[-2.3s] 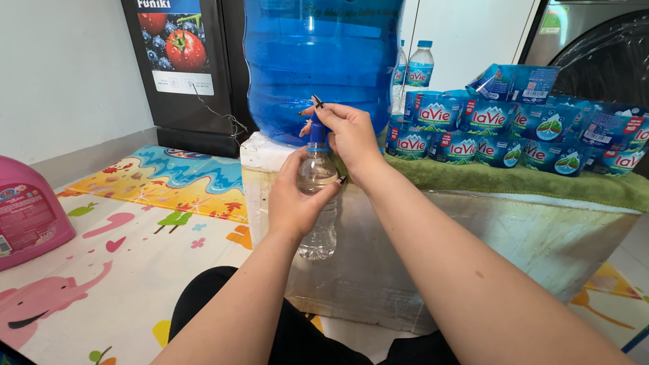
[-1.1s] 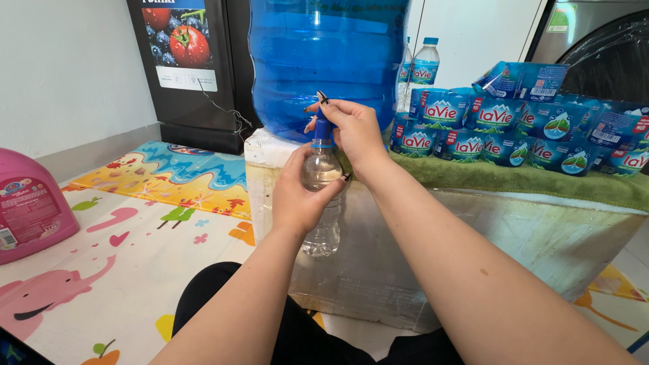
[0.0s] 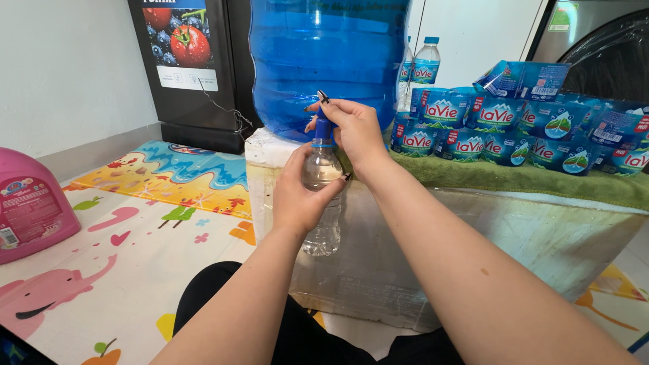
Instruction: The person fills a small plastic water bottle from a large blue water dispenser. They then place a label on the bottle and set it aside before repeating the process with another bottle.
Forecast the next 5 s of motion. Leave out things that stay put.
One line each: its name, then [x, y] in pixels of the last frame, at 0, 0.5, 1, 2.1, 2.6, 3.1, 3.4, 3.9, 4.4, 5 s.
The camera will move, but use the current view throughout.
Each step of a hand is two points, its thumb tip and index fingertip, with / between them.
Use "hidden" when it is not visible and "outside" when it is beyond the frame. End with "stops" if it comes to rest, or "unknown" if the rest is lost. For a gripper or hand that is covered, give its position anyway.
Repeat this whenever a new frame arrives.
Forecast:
small clear plastic bottle: [322, 201] [323, 200] [324, 201] [320, 202] [320, 210] [351, 205] [378, 199] [396, 198] [366, 177] [380, 168]
blue bottle cap: hidden hidden hidden [385, 145] [375, 148] [354, 133] [394, 117] [415, 100] [379, 105] [387, 86]
left hand: [343, 181]/[321, 154] [342, 181]/[321, 155] [343, 181]/[321, 154] [341, 184]/[306, 156] [342, 197]/[307, 170] [381, 193]/[348, 150] [396, 182]/[381, 134] [388, 175]/[419, 142] [405, 167]/[371, 115] [419, 145]/[356, 111]
right hand: [322, 101]/[309, 102] [322, 101]/[309, 102] [322, 101]/[309, 100] [373, 147]/[372, 135] [371, 150]/[372, 139] [360, 140]/[357, 119] [399, 118]/[384, 104] [439, 95]/[407, 81] [384, 105]/[378, 94] [372, 69]/[377, 69]

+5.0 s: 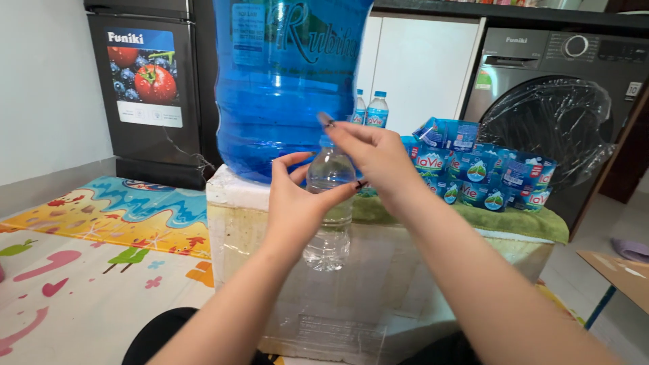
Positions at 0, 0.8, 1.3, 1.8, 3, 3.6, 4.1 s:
small clear plastic bottle: [329, 208] [475, 189] [482, 192] [469, 210] [470, 211] [434, 199] [383, 183]
blue bottle cap: [332, 140] [484, 117] [496, 120] [481, 142] [483, 143] [459, 122] [395, 102]
blue LaVie label: [431, 132] [431, 132] [431, 132] [431, 132] [400, 95] [329, 137] [316, 164]
left hand: [358, 189]/[308, 158] [514, 163]/[454, 143] [515, 163]/[471, 147] [404, 107]/[414, 107] [400, 80]/[403, 84] [337, 104]/[335, 112] [333, 131]/[337, 145]
right hand: [317, 128]/[324, 125] [514, 148]/[513, 137] [481, 199]/[479, 179] [468, 219]/[464, 195] [471, 220]/[463, 196] [436, 198]/[405, 193] [402, 180]/[353, 161]

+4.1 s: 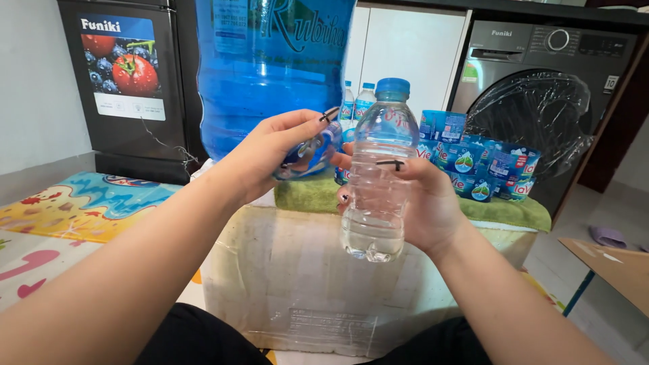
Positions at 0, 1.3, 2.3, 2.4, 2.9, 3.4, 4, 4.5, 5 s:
small clear plastic bottle: [380, 172] [393, 179] [410, 177] [411, 175] [365, 168] [368, 181] [351, 175] [319, 175] [334, 188]
blue bottle cap: [392, 88] [392, 98] [421, 107] [424, 102] [380, 92] [389, 119] [367, 105] [338, 111] [356, 126]
blue LaVie label: [309, 154] [332, 185] [317, 164] [309, 164] [348, 216] [335, 167] [374, 219] [395, 187] [374, 188]
left hand: [327, 120]/[331, 134] [343, 178]/[340, 178] [287, 143]/[292, 139] [282, 141]/[289, 148] [388, 164]/[344, 181] [367, 185]/[323, 171] [343, 161]/[357, 187] [304, 149]/[326, 177] [318, 157]/[343, 186]
right hand: [400, 169]/[348, 150] [391, 165]/[360, 165] [403, 159]/[386, 159] [404, 156]/[386, 154] [356, 137]/[350, 150] [355, 140]/[367, 168] [368, 173]/[368, 165] [406, 146]/[398, 138] [356, 155]/[373, 134]

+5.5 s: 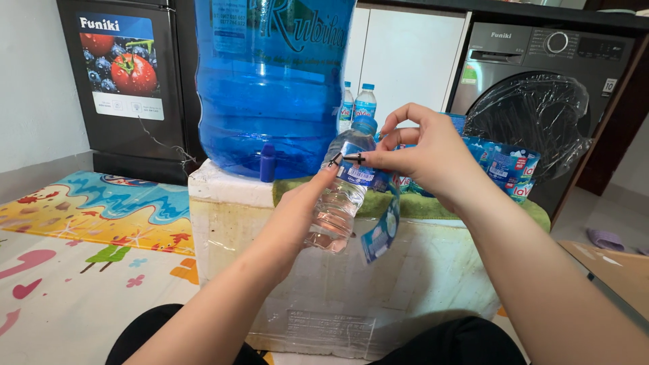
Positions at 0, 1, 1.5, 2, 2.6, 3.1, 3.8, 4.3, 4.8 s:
small clear plastic bottle: [345, 187] [336, 184] [338, 189] [338, 186] [356, 177] [351, 173] [319, 188] [315, 180] [332, 179]
blue bottle cap: [364, 125] [359, 112] [379, 113] [378, 120] [389, 117] [376, 109] [330, 116] [328, 102] [359, 98]
blue LaVie label: [383, 198] [363, 169] [364, 169] [355, 168] [360, 171] [359, 165] [326, 168] [319, 155] [338, 153]
left hand: [334, 167]/[349, 190] [311, 162]/[356, 195] [321, 174]/[371, 199] [284, 168]/[323, 189] [372, 217]/[349, 193] [378, 204]/[359, 196] [294, 187]/[346, 190] [279, 185]/[340, 181] [283, 184]/[355, 177]
right hand: [362, 158]/[383, 138] [372, 164]/[380, 159] [371, 159]/[335, 132] [354, 149]/[351, 143] [354, 149]/[359, 145] [405, 182]/[403, 176] [364, 166]/[366, 166] [348, 151]/[350, 156] [362, 149]/[335, 146]

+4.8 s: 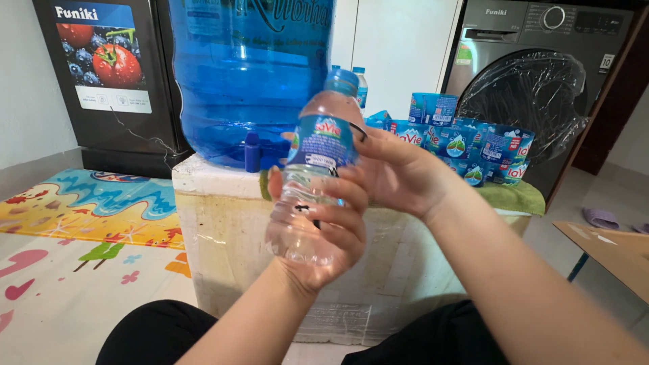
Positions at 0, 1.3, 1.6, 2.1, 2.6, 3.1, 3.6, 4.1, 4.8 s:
small clear plastic bottle: [317, 170] [332, 189] [325, 189] [343, 95] [414, 14] [413, 65] [391, 86] [383, 101] [387, 100]
blue bottle cap: [342, 81] [342, 113] [337, 115] [359, 20] outside [424, 28] [400, 56] [385, 74] [387, 78]
blue LaVie label: [322, 142] [333, 173] [325, 173] [343, 89] [415, 8] [411, 64] [392, 86] [383, 101] [383, 104]
left hand: [265, 177]/[342, 167] [348, 184]/[355, 162] [352, 194]/[343, 165] [383, 111]/[362, 91] [433, 39]/outside [408, 92]/[395, 82] [390, 110]/[369, 99] [363, 122]/[356, 111] [359, 112]/[360, 108]
right hand: [346, 137]/[320, 135] [333, 161]/[328, 148] [321, 160]/[323, 147] [344, 64]/[341, 58] outside [419, 31]/[416, 28] [392, 58]/[396, 56] [381, 77]/[381, 72] [388, 81]/[394, 63]

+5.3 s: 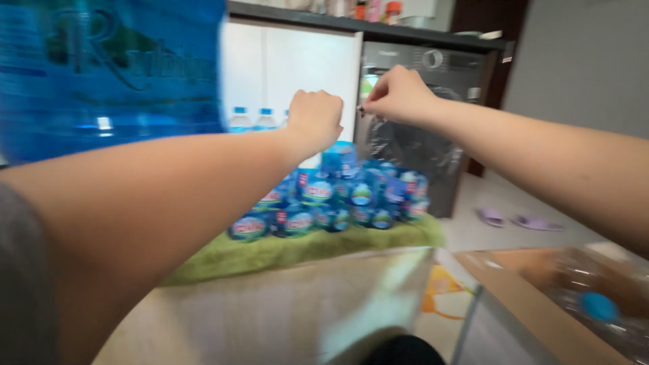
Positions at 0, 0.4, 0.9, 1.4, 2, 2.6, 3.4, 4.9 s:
small clear plastic bottle: [627, 337] [627, 337] [627, 337] [580, 307] [431, 300] [209, 219] outside outside
blue bottle cap: [598, 306] [598, 306] [598, 306] [578, 272] [362, 215] [118, 148] [169, 252] hidden
left hand: [335, 124]/[328, 121] [383, 110]/[374, 113] [552, 253]/[561, 250] [567, 286]/[569, 261] [364, 167]/[378, 155] [175, 111]/[155, 123] [190, 253]/[174, 237] [79, 334]/[31, 273]
right hand: [365, 108]/[367, 107] [529, 189]/[523, 193] [599, 267]/[599, 253] [613, 270]/[604, 262] [422, 237]/[379, 235] [195, 226]/[244, 162] [247, 339]/[245, 297] [79, 271]/[93, 232]

